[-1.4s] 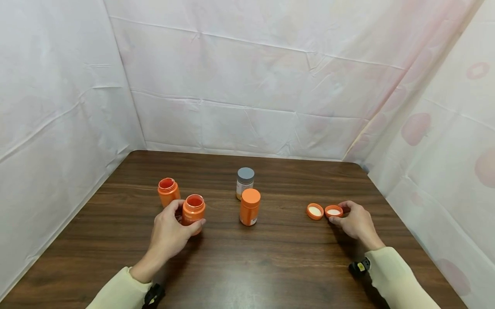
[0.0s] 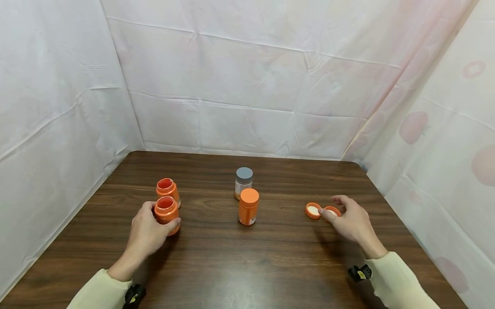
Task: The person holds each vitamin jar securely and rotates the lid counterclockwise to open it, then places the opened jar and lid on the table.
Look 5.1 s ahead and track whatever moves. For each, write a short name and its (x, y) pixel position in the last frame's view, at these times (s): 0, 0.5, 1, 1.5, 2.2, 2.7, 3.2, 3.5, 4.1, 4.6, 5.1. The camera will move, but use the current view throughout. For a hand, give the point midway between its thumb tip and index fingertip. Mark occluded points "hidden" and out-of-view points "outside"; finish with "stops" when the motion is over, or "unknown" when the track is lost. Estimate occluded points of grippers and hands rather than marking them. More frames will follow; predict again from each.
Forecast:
left hand: (165, 216) (160, 216) (160, 211) (167, 200) (194, 202) (214, 209) (225, 215) (230, 215) (237, 212) (244, 208) (247, 207)
right hand: (326, 205) (324, 205) (322, 208) (318, 207) (309, 215) (303, 220) (296, 227) (292, 233) (288, 239) (285, 243) (281, 249)

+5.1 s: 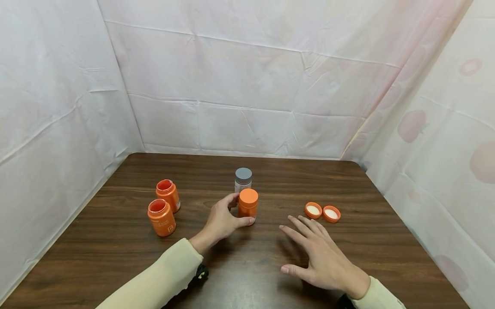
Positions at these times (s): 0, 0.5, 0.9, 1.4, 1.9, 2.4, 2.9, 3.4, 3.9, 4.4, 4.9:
orange vitamin jar: (247, 212) (247, 212) (247, 211) (245, 214) (241, 216) (239, 221) (239, 226) (238, 230) (239, 235) (241, 237) (243, 241)
orange screw lid: (248, 197) (248, 197) (249, 197) (247, 198) (245, 202) (245, 207) (246, 213) (248, 218) (250, 224) (253, 228) (255, 232)
left hand: (246, 207) (249, 207) (250, 208) (247, 208) (244, 213) (243, 219) (243, 225) (244, 230) (246, 236) (247, 239) (249, 244)

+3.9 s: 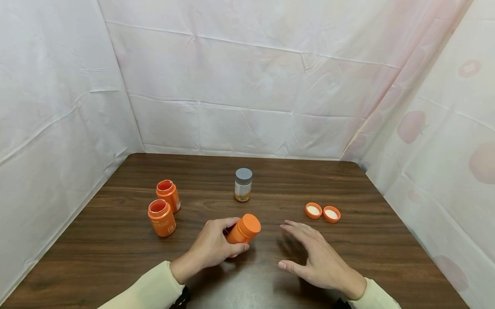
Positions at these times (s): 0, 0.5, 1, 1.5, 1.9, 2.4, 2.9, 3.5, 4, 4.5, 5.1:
orange vitamin jar: (240, 235) (241, 238) (244, 241) (245, 244) (246, 246) (247, 247) stops
orange screw lid: (251, 224) (253, 228) (255, 233) (259, 236) (260, 238) (262, 241) (262, 242) stops
left hand: (246, 236) (247, 240) (250, 245) (252, 250) (253, 252) (253, 253) stops
right hand: (279, 247) (277, 244) (272, 243) (269, 243) (266, 242) (261, 243) (258, 243) (258, 246) stops

